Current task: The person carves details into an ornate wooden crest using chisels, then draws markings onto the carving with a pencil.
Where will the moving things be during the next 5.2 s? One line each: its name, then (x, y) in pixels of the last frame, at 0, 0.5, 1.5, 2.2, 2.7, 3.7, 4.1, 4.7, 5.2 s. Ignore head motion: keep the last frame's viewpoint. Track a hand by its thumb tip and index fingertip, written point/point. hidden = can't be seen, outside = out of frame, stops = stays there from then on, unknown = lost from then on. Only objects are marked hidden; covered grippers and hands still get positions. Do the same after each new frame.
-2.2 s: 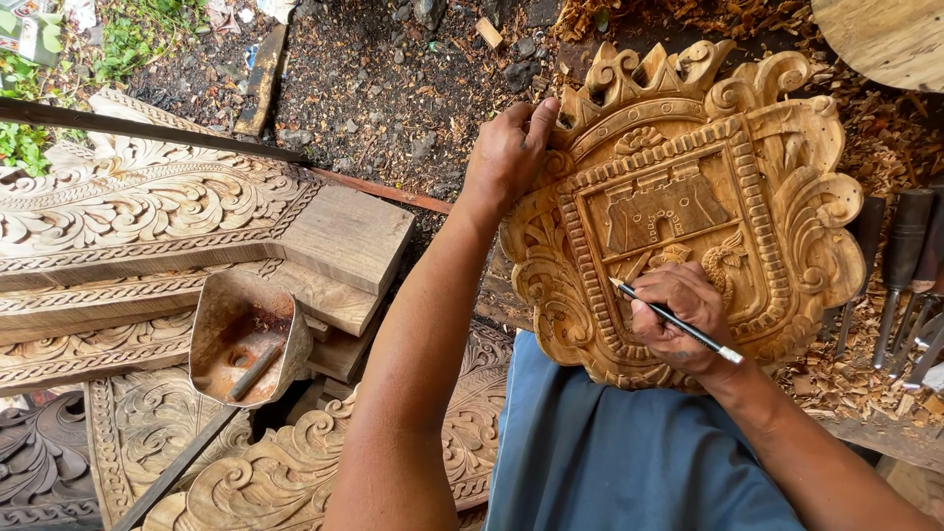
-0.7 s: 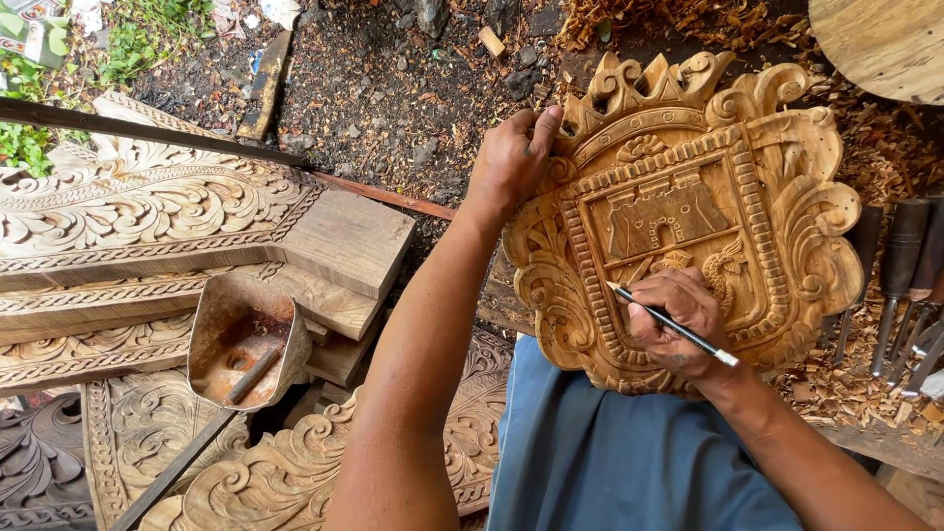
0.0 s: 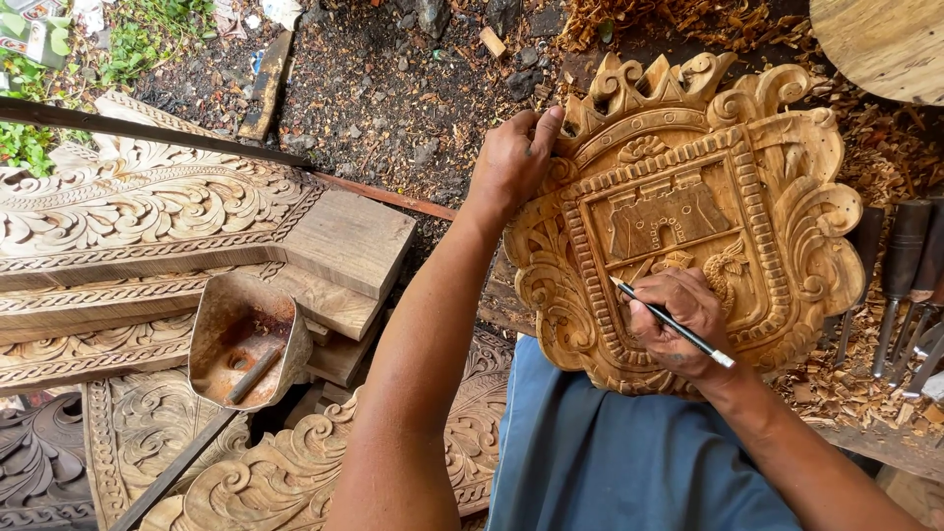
black pencil with white end: (673, 322) (691, 319) (677, 311) (681, 308) (675, 308) stops
right hand: (631, 303)/(641, 296) (650, 297)/(654, 289) (638, 293)/(639, 289) (635, 287)/(641, 285) (634, 288)/(636, 285) (626, 285)/(631, 282) (630, 282)/(640, 283) (626, 284)/(634, 281) (625, 283)/(636, 276)

